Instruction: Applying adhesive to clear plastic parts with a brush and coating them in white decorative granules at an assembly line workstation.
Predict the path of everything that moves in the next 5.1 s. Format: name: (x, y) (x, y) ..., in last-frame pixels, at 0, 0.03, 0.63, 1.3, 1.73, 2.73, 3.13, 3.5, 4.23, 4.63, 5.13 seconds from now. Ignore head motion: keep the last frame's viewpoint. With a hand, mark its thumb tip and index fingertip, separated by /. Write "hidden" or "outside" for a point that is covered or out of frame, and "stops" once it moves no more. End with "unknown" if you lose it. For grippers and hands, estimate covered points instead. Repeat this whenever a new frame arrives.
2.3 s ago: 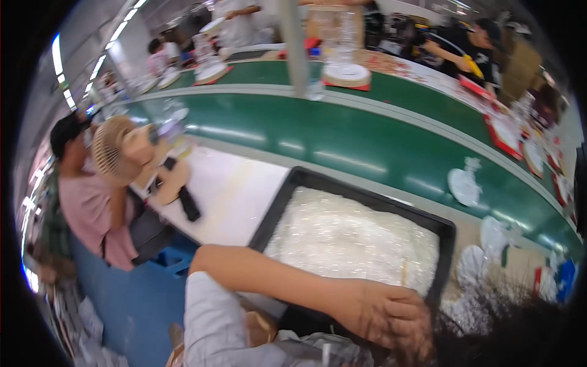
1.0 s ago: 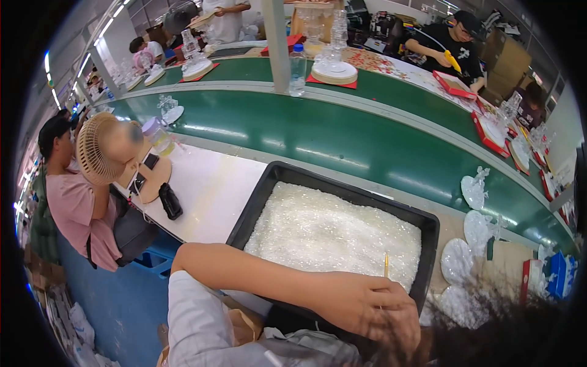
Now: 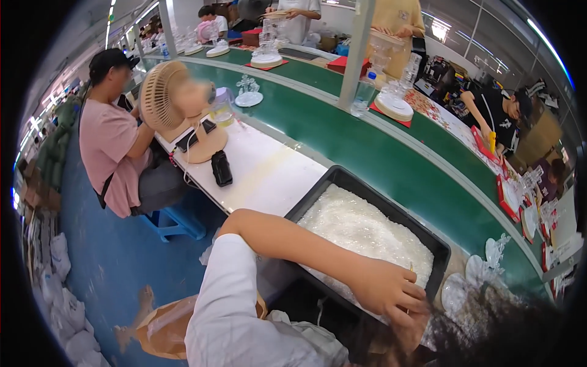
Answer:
clear plastic ornament with round white base: (248, 95) (248, 95) (248, 95) (248, 95) (248, 95) (248, 95) (248, 95) (248, 95) (338, 137) (389, 163) (385, 228)
thin yellow brush: (411, 268) (411, 267) hidden hidden (434, 161) hidden hidden (493, 176) (465, 336) (430, 323) (399, 309)
left hand: (397, 315)/(409, 318) (398, 316)/(410, 317) (388, 320)/(417, 318) (280, 91)/(280, 77) (366, 237)/(389, 237) (354, 240)/(356, 240) (357, 232)/(356, 229) (356, 220)/(355, 216) (338, 117)/(333, 110) (378, 122)/(377, 119) (385, 204)/(388, 195)
right hand: (392, 304)/(397, 294) (394, 304)/(398, 294) (395, 305)/(397, 295) (466, 189)/(462, 185) (421, 146)/(426, 148) (528, 77)/(528, 75) (556, 153)/(558, 146) (478, 156)/(479, 159) outside (418, 307)/(419, 303) (404, 292)/(406, 286)

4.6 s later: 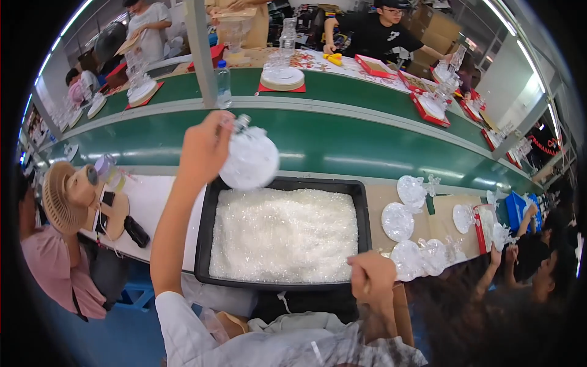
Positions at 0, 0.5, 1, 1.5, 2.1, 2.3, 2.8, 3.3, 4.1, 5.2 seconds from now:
clear plastic ornament with round white base: (248, 156) (274, 217) (258, 216) (247, 228) (258, 236) (260, 237) (263, 233) (266, 244) (261, 240) (268, 248)
thin yellow brush: (371, 278) (342, 270) (343, 269) (379, 247) (335, 250) (298, 255) (316, 225) (314, 258) (297, 263) (287, 269)
left hand: (224, 120)/(224, 116) (268, 191)/(266, 181) (247, 188)/(246, 178) (239, 198)/(236, 196) (246, 211)/(249, 208) (246, 215)/(250, 212) (253, 208)/(262, 205) (266, 215)/(270, 210) (254, 224)/(264, 213) (250, 248)/(242, 237)
right hand: (354, 263)/(352, 260) (338, 252)/(336, 248) (339, 252)/(338, 247) (344, 263)/(346, 260) (335, 257)/(332, 255) (299, 266)/(295, 260) (323, 251)/(316, 240) (326, 275)/(317, 265) (317, 273)/(309, 271) (310, 267)/(299, 268)

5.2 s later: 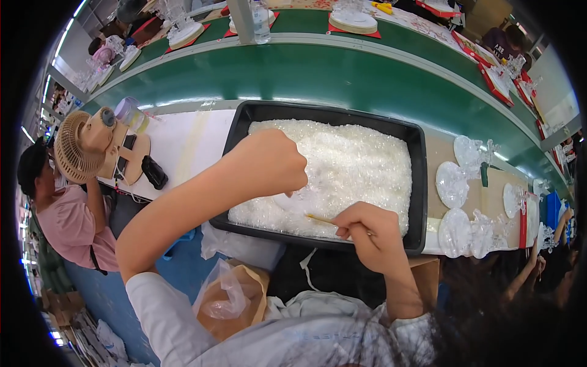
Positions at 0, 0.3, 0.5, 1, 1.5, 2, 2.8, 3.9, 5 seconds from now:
clear plastic ornament with round white base: (305, 195) (315, 189) (315, 187) (314, 186) (307, 179) (297, 166) (293, 157) (342, 165) (355, 147)
thin yellow brush: (326, 221) (342, 232) (319, 214) (328, 223) (331, 202) (375, 206) (397, 196) (369, 143) (403, 171)
left hand: (282, 191)/(274, 177) (294, 191)/(279, 176) (299, 191)/(280, 175) (304, 182)/(286, 171) (294, 174)/(282, 158) (272, 167)/(268, 159) (264, 169)/(262, 159) (302, 172)/(334, 167) (305, 169)/(316, 132)
right hand: (355, 223)/(341, 222) (357, 226)/(344, 227) (344, 221)/(333, 223) (357, 227)/(345, 227) (347, 219)/(341, 217) (395, 225)/(388, 221) (420, 220)/(410, 215) (382, 175)/(362, 154) (392, 195)/(394, 145)

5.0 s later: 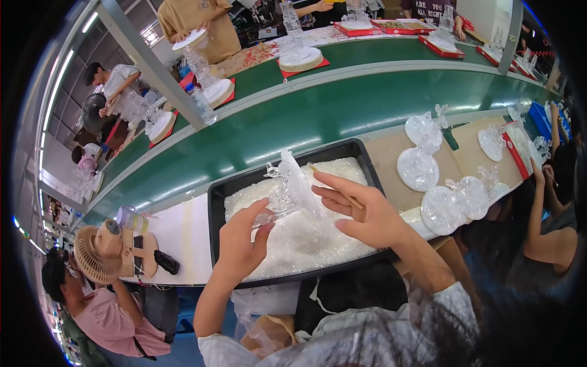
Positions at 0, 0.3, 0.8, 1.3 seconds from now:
clear plastic ornament with round white base: (293, 191) (284, 193) (278, 191) (279, 200)
thin yellow brush: (341, 191) (352, 194) (343, 172) hidden
left hand: (268, 223)/(260, 194) (269, 225)/(255, 207) (269, 228)/(256, 215) (259, 216)/(251, 199)
right hand: (342, 214)/(321, 174) (357, 205)/(336, 170) (332, 176)/(314, 154) (334, 198)/(302, 179)

